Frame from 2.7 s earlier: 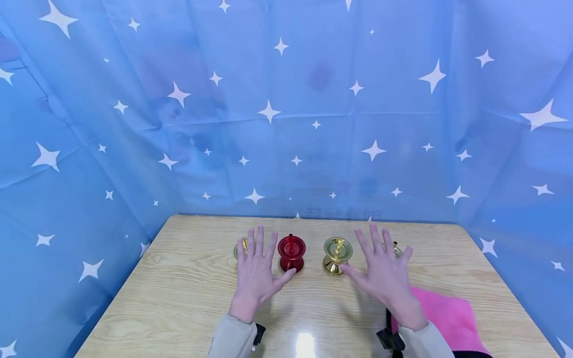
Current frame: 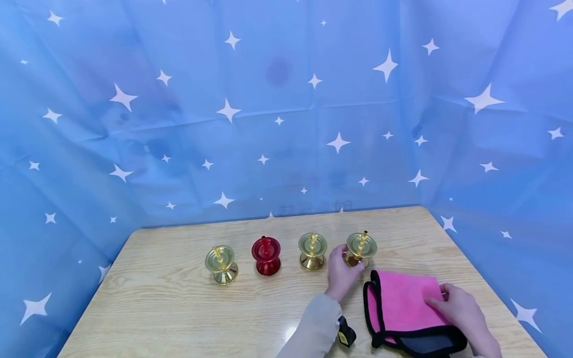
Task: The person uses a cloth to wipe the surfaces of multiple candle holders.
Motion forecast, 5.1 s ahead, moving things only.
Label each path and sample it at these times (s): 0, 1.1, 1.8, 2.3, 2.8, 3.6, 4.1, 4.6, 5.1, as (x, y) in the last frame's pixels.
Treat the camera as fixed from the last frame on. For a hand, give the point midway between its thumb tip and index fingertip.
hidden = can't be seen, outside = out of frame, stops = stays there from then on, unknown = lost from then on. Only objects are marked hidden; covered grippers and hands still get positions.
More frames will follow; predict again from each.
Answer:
pink cloth with black trim: (410, 310) (413, 310) (413, 303) (415, 277) (380, 266) (353, 269) (339, 271) (334, 266) (343, 254)
gold candle holder: (359, 251) (359, 250) (360, 248) (358, 252) (350, 256) (330, 256) (323, 259) (315, 258) (306, 257)
left hand: (366, 254) (367, 256) (370, 253) (368, 258) (360, 259) (341, 254) (331, 258) (322, 256) (311, 255)
right hand: (438, 296) (441, 291) (441, 276) (449, 264) (412, 257) (367, 247) (353, 246) (352, 240) (367, 230)

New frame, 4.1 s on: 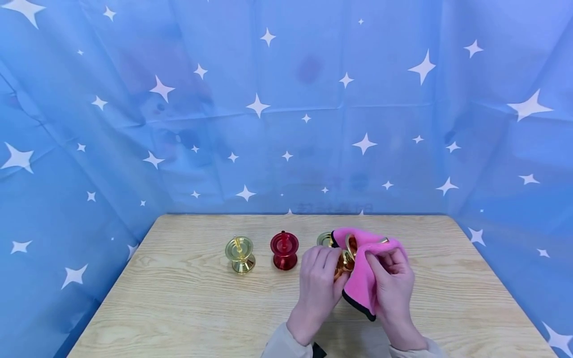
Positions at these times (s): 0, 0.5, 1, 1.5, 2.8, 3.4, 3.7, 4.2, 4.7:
pink cloth with black trim: (363, 271) (358, 266) (369, 255) (348, 266) (360, 257) (345, 263) (348, 261) (356, 248) (347, 278)
gold candle holder: (346, 258) (338, 256) (329, 255) (325, 252) (319, 251) (318, 249) (323, 255) stops
left hand: (352, 259) (343, 255) (331, 253) (330, 251) (329, 251) (328, 250) (333, 256) (335, 254) (332, 251)
right hand: (375, 249) (375, 242) (391, 234) (361, 246) (344, 260) (353, 258) (360, 256) (367, 250) (356, 256)

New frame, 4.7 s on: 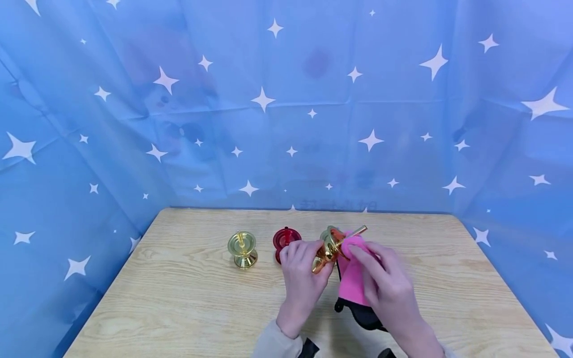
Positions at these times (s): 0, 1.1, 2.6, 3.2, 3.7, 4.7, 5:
pink cloth with black trim: (354, 278) (363, 258) hidden (352, 292) (349, 288) (339, 271) (333, 289)
gold candle holder: (330, 252) (341, 271) (341, 251) (342, 246) (341, 237) (328, 232) (325, 233)
left hand: (337, 250) (351, 274) (347, 264) (336, 256) (335, 251) (322, 249) (320, 250)

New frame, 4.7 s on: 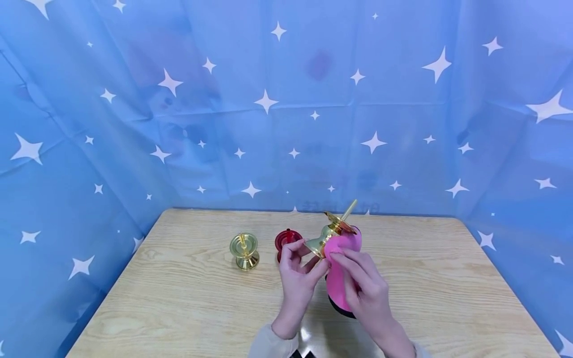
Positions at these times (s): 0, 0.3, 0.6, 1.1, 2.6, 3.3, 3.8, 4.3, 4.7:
pink cloth with black trim: (340, 273) (335, 291) (336, 287) (343, 290) (350, 301) (363, 296) (371, 305) (390, 308) (413, 314)
gold candle holder: (329, 234) (327, 235) (339, 243) (324, 233) (342, 245) (345, 243) (348, 251) (363, 254) (374, 253)
left hand: (324, 251) (322, 252) (327, 255) (321, 250) (334, 259) (349, 256) (358, 260) (375, 256) (385, 261)
right hand: (345, 262) (348, 259) (350, 246) (354, 250) (357, 252) (373, 256) (379, 264) (405, 268) (437, 279)

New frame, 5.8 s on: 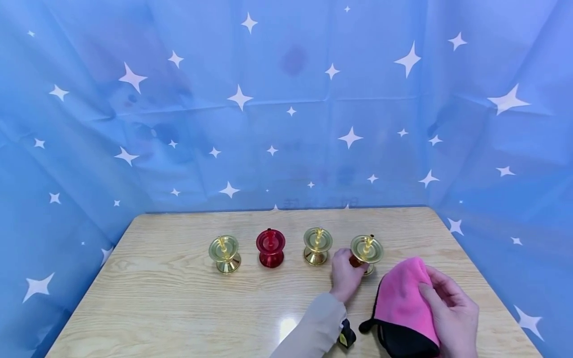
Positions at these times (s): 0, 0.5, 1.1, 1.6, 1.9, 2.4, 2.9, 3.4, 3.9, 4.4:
pink cloth with black trim: (405, 307) (404, 308) (403, 307) (394, 300) (390, 295) (385, 293) (381, 292) (364, 287) (347, 276) (350, 272)
left hand: (372, 261) (370, 263) (369, 261) (353, 265) (337, 264) (322, 252) (325, 252) (326, 257) (326, 263) (326, 264)
right hand: (429, 272) (429, 272) (427, 271) (416, 260) (409, 256) (403, 255) (396, 253) (386, 250) (374, 251) (367, 245)

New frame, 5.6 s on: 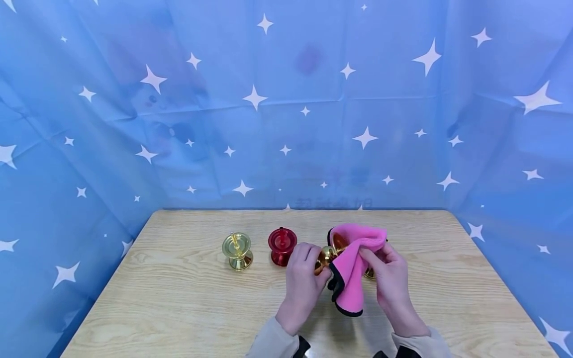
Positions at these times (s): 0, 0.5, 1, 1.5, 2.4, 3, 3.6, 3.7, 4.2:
pink cloth with black trim: (352, 263) (358, 256) (349, 269) (358, 265) (351, 277) (352, 272) (350, 272) (348, 276) (344, 282)
gold candle holder: (329, 255) (319, 250) (326, 254) (322, 253) (319, 249) (319, 259) (316, 255) (315, 255) (311, 253)
left hand: (333, 261) (322, 258) (328, 259) (325, 261) (324, 255) (328, 265) (321, 265) (319, 264) (313, 261)
right hand: (369, 246) (378, 243) (363, 249) (373, 247) (358, 259) (356, 259) (352, 253) (350, 255) (353, 262)

